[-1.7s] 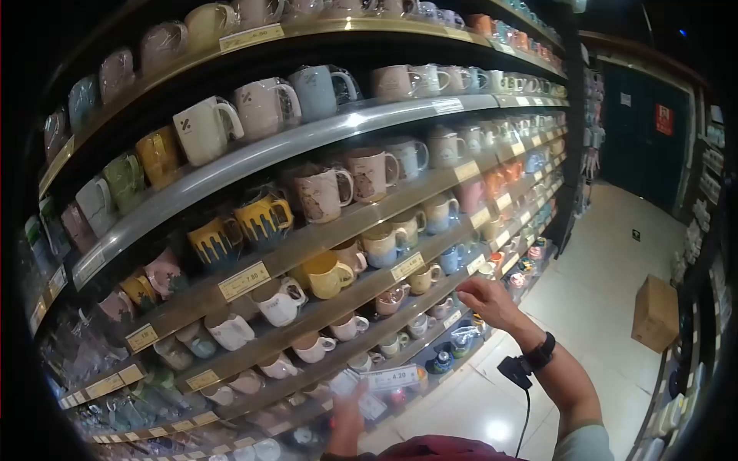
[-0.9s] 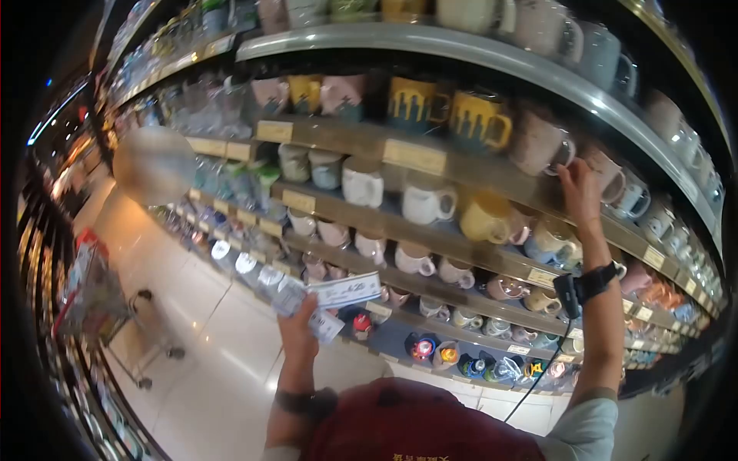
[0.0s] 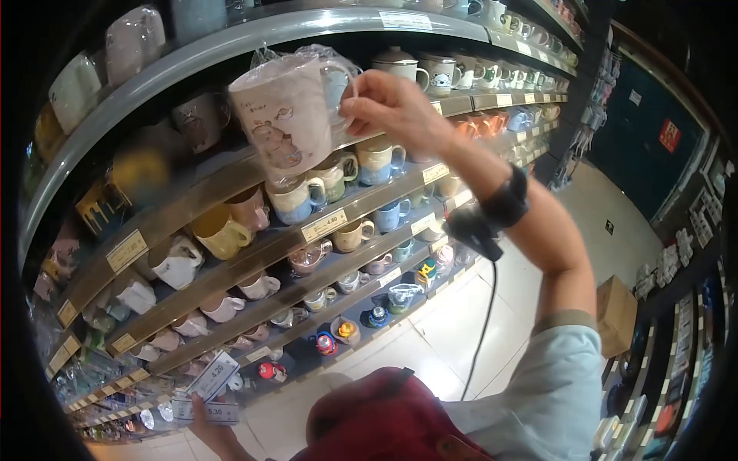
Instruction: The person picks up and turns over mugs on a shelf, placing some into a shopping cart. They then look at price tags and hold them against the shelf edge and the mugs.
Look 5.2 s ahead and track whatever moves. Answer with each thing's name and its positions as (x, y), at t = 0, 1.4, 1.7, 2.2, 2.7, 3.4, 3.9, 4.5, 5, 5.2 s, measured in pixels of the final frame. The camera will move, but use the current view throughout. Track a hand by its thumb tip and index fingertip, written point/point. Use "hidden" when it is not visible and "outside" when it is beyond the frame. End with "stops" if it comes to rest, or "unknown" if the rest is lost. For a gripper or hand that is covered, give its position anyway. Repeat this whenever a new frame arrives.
pink cartoon mug in plastic wrap: (284, 115) (378, 220) (375, 220) (380, 218) (455, 251) (457, 267) (454, 265) (476, 251) (466, 248) (463, 246)
bunch of white and blue price tags: (208, 392) (257, 363) (255, 364) (258, 361) (267, 358) (266, 356) (268, 356) (248, 345) stops
left hand: (191, 395)/(191, 389) (239, 363)/(230, 356) (240, 366)/(230, 358) (240, 362)/(231, 355) (248, 353)/(239, 347) (252, 354)/(246, 346) (249, 356)/(245, 349) (234, 346)/(222, 339) (230, 339)/(223, 336) (232, 340)/(223, 337)
right hand: (347, 102)/(347, 106) (413, 247)/(405, 253) (409, 246)/(400, 253) (410, 248)/(400, 252) (440, 245)/(419, 237) (441, 251)/(426, 243) (439, 250)/(423, 241) (429, 256)/(424, 245) (421, 258)/(417, 246) (420, 256)/(412, 245)

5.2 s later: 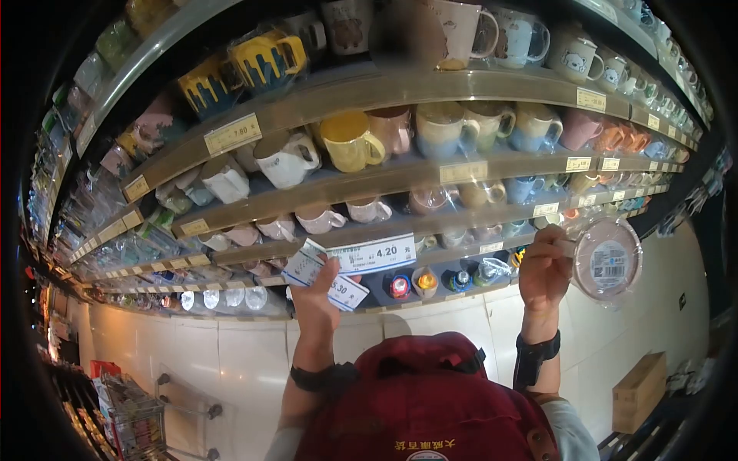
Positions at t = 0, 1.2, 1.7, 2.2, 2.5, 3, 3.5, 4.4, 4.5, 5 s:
pink cartoon mug in plastic wrap: (604, 256) hidden hidden (365, 34) stops
light blue mug in plastic wrap: outside outside outside outside outside outside outside (518, 196) (517, 194) (502, 185)
bunch of white and blue price tags: (346, 267) hidden hidden hidden (188, 377) (119, 339) (188, 369) (322, 278) (321, 277) (315, 274)

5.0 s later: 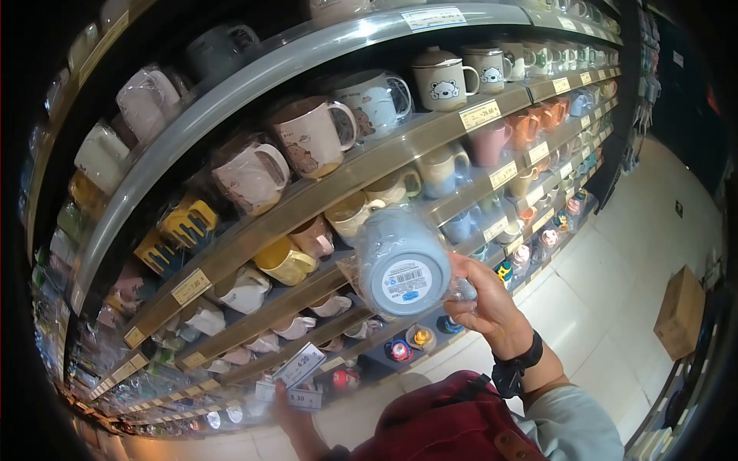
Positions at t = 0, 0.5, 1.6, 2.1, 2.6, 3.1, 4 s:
light blue mug in plastic wrap: (401, 262) (400, 259) hidden (220, 45) stops
bunch of white and blue price tags: (293, 378) (293, 376) hidden (288, 418) (327, 413) (362, 414) outside

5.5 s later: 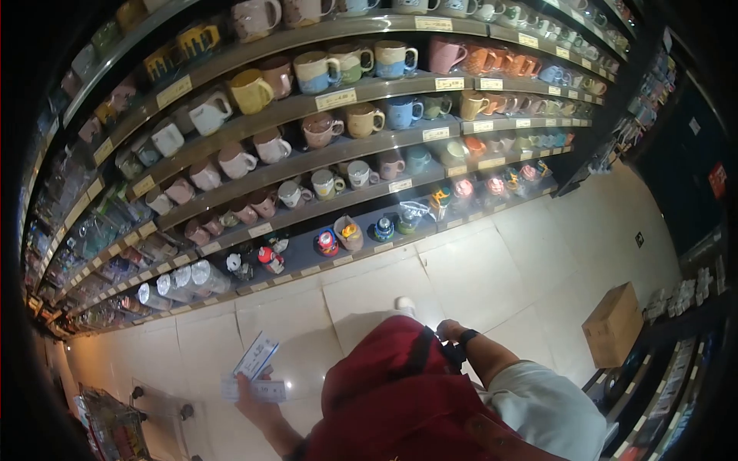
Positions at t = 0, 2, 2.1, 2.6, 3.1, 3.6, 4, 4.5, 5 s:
bunch of white and blue price tags: (255, 370) (278, 332) (275, 336) (275, 359) (263, 367) (259, 373) (261, 374) (259, 382) (261, 381)
left hand: (239, 374)/(241, 368) (255, 353)/(261, 344) (256, 355)/(260, 346) (252, 365)/(251, 357) (253, 370)/(250, 366) (248, 376)/(245, 372) (249, 377)/(247, 374) (248, 386)/(247, 382) (248, 384)/(248, 381)

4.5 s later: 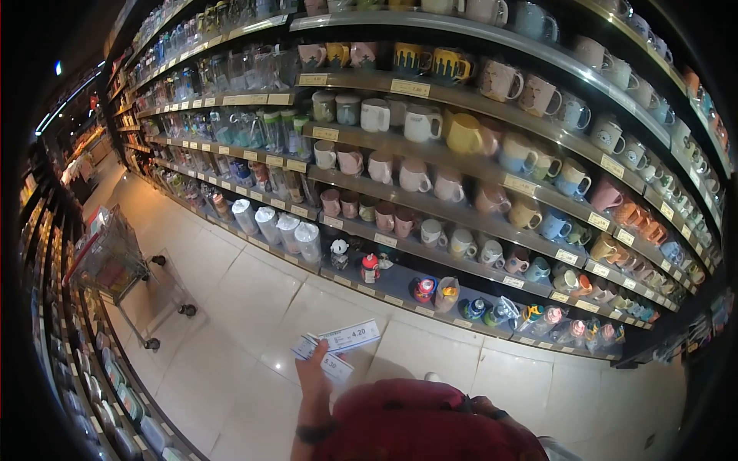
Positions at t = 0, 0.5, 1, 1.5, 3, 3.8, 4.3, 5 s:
white mug with blue print in plastic wrap: (325, 154) (325, 154) (325, 154) (325, 154) (317, 146) (271, 151) stops
bunch of white and blue price tags: (336, 347) (337, 347) (341, 344) (316, 337) (216, 221) stops
left hand: (325, 343)/(323, 340) (325, 341)/(324, 339) (333, 337)/(330, 335) (305, 333)/(303, 331) (205, 217)/(208, 223) (206, 208)/(208, 213) stops
right hand: (464, 404)/(467, 406) (466, 405)/(467, 404) (466, 410)/(468, 407) (462, 395)/(463, 394) (323, 156)/(324, 152) (290, 147)/(289, 142) (291, 144)/(289, 139) (295, 137)/(291, 135)

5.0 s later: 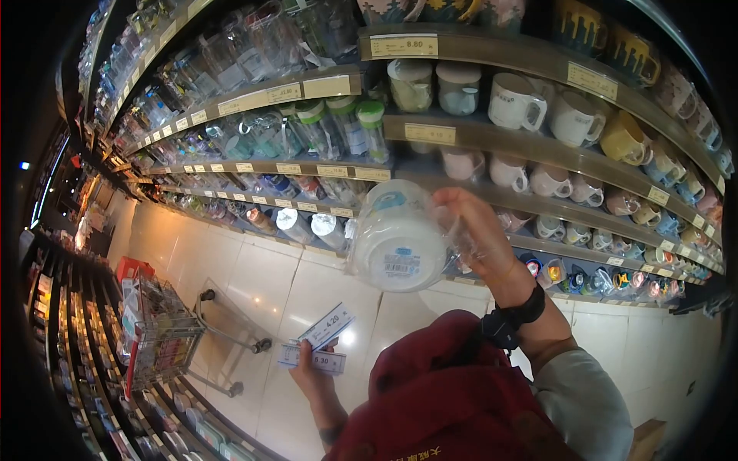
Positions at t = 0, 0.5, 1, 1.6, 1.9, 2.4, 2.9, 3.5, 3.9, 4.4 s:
white mug with blue print in plastic wrap: (399, 236) (385, 251) (376, 262) (338, 280) (323, 294) (330, 293) (320, 302) (438, 256) (445, 244) (438, 244)
left hand: (302, 341)/(306, 338) (303, 343)/(306, 340) (302, 344)/(306, 340) (297, 342)/(300, 338) (290, 335)/(289, 335) (291, 333)/(291, 331) (294, 333)/(291, 331) (293, 331)/(293, 329) stops
right hand: (452, 205)/(437, 198) (451, 209)/(436, 203) (449, 211)/(435, 204) (451, 209)/(436, 204) (458, 210)/(444, 205) (459, 212)/(446, 207) (451, 215)/(440, 209) (458, 217)/(446, 210) stops

